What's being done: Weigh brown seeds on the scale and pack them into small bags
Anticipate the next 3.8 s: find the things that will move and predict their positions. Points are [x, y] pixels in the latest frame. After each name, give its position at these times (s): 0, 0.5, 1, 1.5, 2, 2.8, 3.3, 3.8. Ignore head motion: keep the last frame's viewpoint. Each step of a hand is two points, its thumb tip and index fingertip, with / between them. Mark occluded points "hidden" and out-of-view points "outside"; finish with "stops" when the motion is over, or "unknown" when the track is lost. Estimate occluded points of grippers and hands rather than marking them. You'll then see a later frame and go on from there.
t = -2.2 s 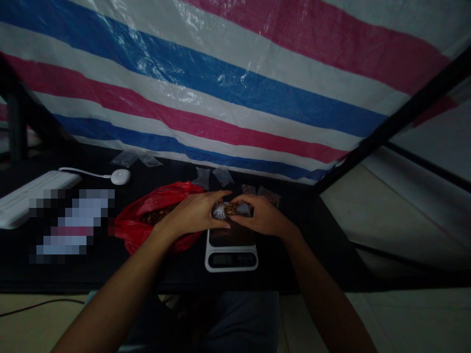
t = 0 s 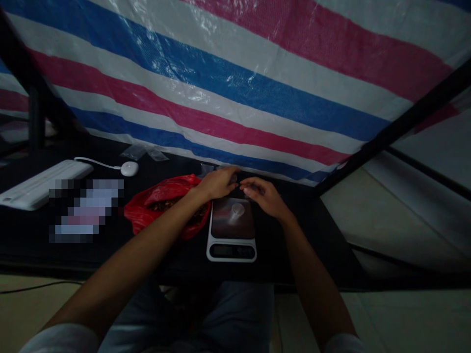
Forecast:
left hand: [235, 184]/[239, 171] [239, 186]/[238, 163] [191, 218]/[204, 206] [183, 217]/[191, 206] [179, 213]/[186, 215] [219, 195]/[225, 201] [235, 207]/[237, 214] [238, 212]/[245, 212]

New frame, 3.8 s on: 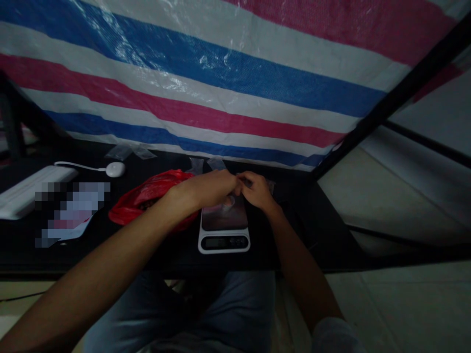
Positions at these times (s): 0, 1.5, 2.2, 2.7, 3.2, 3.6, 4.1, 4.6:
left hand: [227, 203]/[235, 203] [191, 197]/[200, 200] [227, 201]/[235, 205] [229, 195]/[237, 197] [179, 209]/[183, 213] [195, 196]/[202, 197] [225, 198]/[233, 204] [223, 191]/[241, 196]

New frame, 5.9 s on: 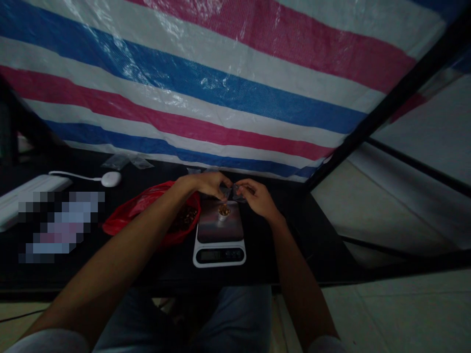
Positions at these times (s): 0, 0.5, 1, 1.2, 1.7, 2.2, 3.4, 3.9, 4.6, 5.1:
small clear plastic cup: [223, 213] [223, 213] [225, 211] [227, 204] [227, 200] [229, 202] [220, 216] stops
small clear zip bag with seeds: [231, 192] [212, 182] [207, 191] [210, 205] [210, 205] [211, 205] hidden [234, 188] [237, 184] [239, 182]
small portion of brown seeds: [224, 210] [224, 210] [226, 209] [228, 202] [227, 199] [223, 201] hidden hidden hidden hidden
left hand: [225, 200]/[233, 193] [222, 171]/[224, 172] [216, 189]/[215, 185] [218, 214]/[218, 194] [219, 215]/[220, 199] [223, 214]/[222, 201] unknown
right hand: [240, 187]/[235, 186] [235, 203]/[229, 196] [226, 217]/[223, 208] [228, 210]/[224, 200] [228, 206]/[223, 195] [224, 209]/[221, 197] [221, 224]/[218, 205] [240, 182]/[239, 184] [241, 180]/[239, 181] [252, 176]/[250, 177]

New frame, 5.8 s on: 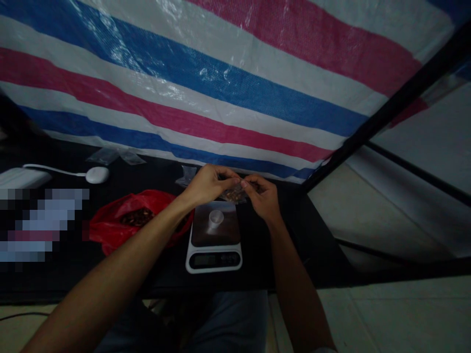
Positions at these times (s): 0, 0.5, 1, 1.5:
small clear zip bag with seeds: [235, 192] [267, 179] [241, 193] [237, 193]
left hand: [240, 181]/[240, 183] [208, 178]/[211, 177] [161, 192]/[164, 198] [165, 198]/[173, 199]
right hand: [242, 182]/[241, 184] [273, 176]/[273, 178] [242, 185]/[241, 188] [242, 186]/[240, 188]

